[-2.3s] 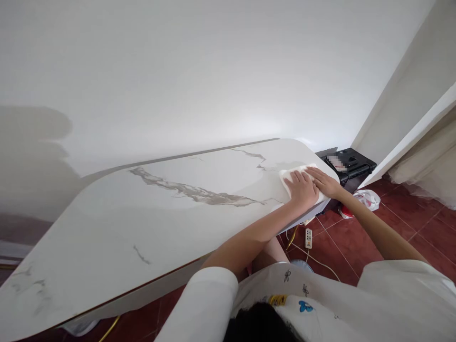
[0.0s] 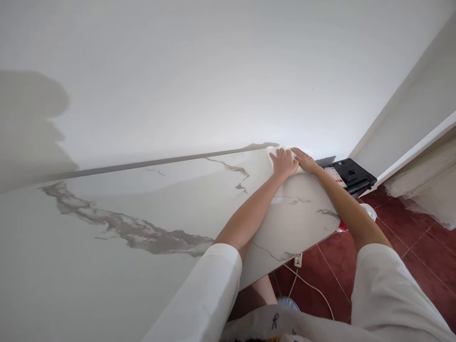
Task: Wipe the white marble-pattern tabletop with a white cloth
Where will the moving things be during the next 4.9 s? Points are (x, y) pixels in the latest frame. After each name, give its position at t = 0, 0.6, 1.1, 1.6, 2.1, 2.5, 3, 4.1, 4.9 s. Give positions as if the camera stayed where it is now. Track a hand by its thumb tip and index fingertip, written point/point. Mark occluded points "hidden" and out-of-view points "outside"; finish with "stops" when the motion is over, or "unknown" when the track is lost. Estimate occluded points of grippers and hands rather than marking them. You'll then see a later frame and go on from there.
white folded cloth: (286, 160) (310, 184) (315, 207) (213, 272) outside outside outside (51, 198) (67, 209)
left hand: (294, 159)/(289, 153) (321, 186)/(313, 175) (327, 210)/(317, 192) (217, 283)/(216, 245) outside outside outside (25, 195)/(44, 180) (44, 211)/(66, 191)
right hand: (294, 156)/(289, 150) (320, 180)/(313, 171) (328, 202)/(317, 189) (228, 266)/(218, 237) outside outside outside (33, 195)/(57, 180) (56, 210)/(79, 190)

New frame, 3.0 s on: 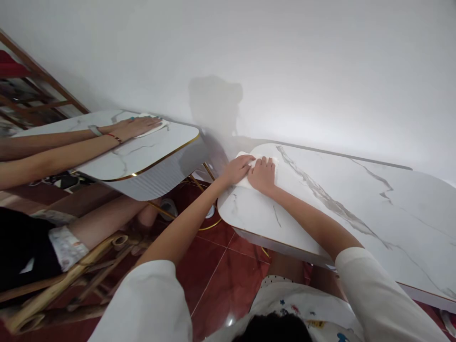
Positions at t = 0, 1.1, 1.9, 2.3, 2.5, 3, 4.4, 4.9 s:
white folded cloth: (254, 170) (275, 150) (282, 158) (269, 176) (262, 188) (254, 207) (285, 153) (292, 151)
left hand: (250, 164)/(257, 159) (271, 145)/(274, 141) (279, 155)/(283, 149) (267, 174)/(272, 164) (262, 183)/(266, 171) (252, 203)/(257, 188) (282, 149)/(285, 144) (290, 147)/(291, 143)
right hand: (253, 167)/(260, 159) (276, 147)/(279, 143) (282, 157)/(286, 151) (270, 177)/(276, 166) (264, 186)/(271, 173) (254, 208)/(262, 191) (287, 150)/(289, 146) (296, 148)/(296, 144)

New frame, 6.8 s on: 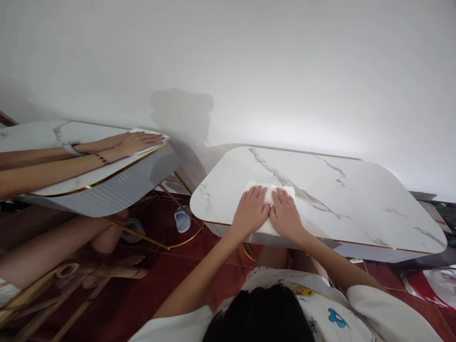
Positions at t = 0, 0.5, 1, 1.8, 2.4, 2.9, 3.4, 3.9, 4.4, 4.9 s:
white folded cloth: (269, 206) (275, 185) (273, 159) (285, 154) (285, 165) (275, 192) (282, 212) (289, 184) (287, 160) (290, 156)
left hand: (265, 203)/(266, 189) (271, 182)/(272, 173) (272, 156)/(274, 151) (283, 152)/(284, 150) (283, 162)/(285, 157) (272, 188)/(275, 178) (280, 213)/(280, 197) (287, 182)/(287, 176) (288, 158)/(287, 153) (291, 155)/(290, 151)
right hand: (272, 206)/(272, 192) (277, 182)/(277, 173) (276, 157)/(276, 153) (288, 153)/(286, 151) (287, 163)/(288, 158) (277, 190)/(280, 179) (285, 215)/(284, 199) (292, 183)/(290, 175) (291, 158)/(288, 155) (295, 155)/(291, 152)

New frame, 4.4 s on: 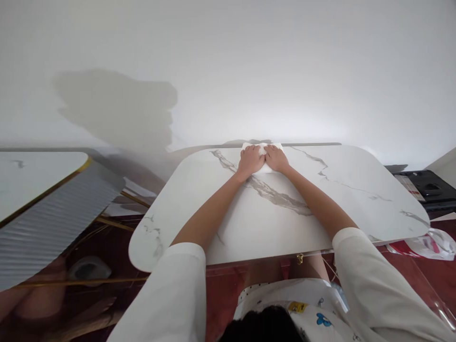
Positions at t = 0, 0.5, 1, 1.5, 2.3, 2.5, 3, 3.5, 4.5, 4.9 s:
white folded cloth: (263, 157) (265, 151) (275, 152) (278, 165) (279, 215) (280, 220) (294, 211) (287, 176) (275, 150) (287, 149)
left hand: (262, 155)/(261, 148) (265, 150)/(264, 144) (274, 150)/(273, 145) (277, 163)/(277, 156) (278, 212)/(275, 194) (281, 222)/(277, 199) (296, 210)/(290, 192) (285, 174)/(284, 166) (278, 147)/(276, 143) (287, 145)/(285, 143)
right hand: (267, 154)/(263, 149) (270, 148)/(266, 146) (279, 149)/(274, 145) (283, 161)/(277, 155) (284, 211)/(279, 193) (287, 220)/(280, 202) (301, 207)/(294, 192) (292, 172)/(286, 165) (283, 146)/(278, 141) (292, 144)/(287, 140)

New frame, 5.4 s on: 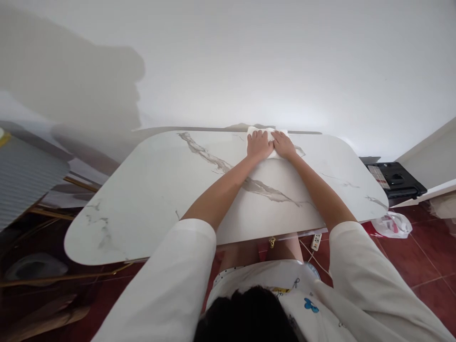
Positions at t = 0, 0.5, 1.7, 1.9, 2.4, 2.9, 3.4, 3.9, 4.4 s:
white folded cloth: (269, 143) (270, 166) (285, 203) (286, 197) (273, 154) (270, 140) (281, 138) (283, 144) (282, 165)
left hand: (269, 141)/(269, 136) (269, 162)/(268, 155) (285, 203)/(282, 185) (284, 195)/(283, 180) (273, 152)/(272, 146) (270, 138)/(269, 133) (280, 135)/(278, 132) (283, 143)/(282, 137) (284, 164)/(281, 154)
right hand: (275, 139)/(271, 133) (275, 160)/(271, 152) (292, 200)/(284, 184) (292, 193)/(286, 178) (279, 151)/(273, 144) (276, 137)/(271, 131) (285, 135)/(281, 129) (288, 142)/(284, 135) (289, 160)/(283, 152)

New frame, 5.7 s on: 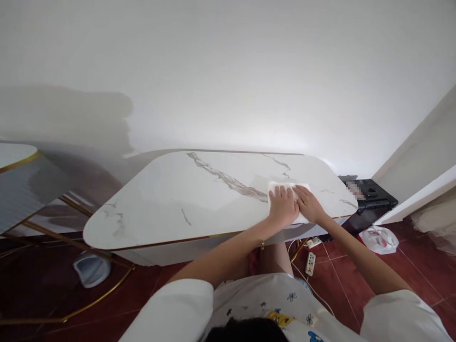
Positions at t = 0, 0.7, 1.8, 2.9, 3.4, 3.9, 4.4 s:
white folded cloth: (291, 201) (278, 171) (274, 159) (283, 171) (285, 183) (289, 204) (305, 205)
left hand: (294, 202)/(289, 190) (280, 169)/(278, 166) (275, 157)/(274, 156) (285, 169)/(283, 165) (288, 181)/(284, 174) (294, 202)/(290, 193) (313, 204)/(308, 189)
right hand: (297, 200)/(291, 190) (283, 169)/(279, 164) (279, 157)/(276, 153) (287, 168)/(283, 163) (289, 179)/(285, 173) (295, 200)/(290, 189) (312, 201)/(305, 188)

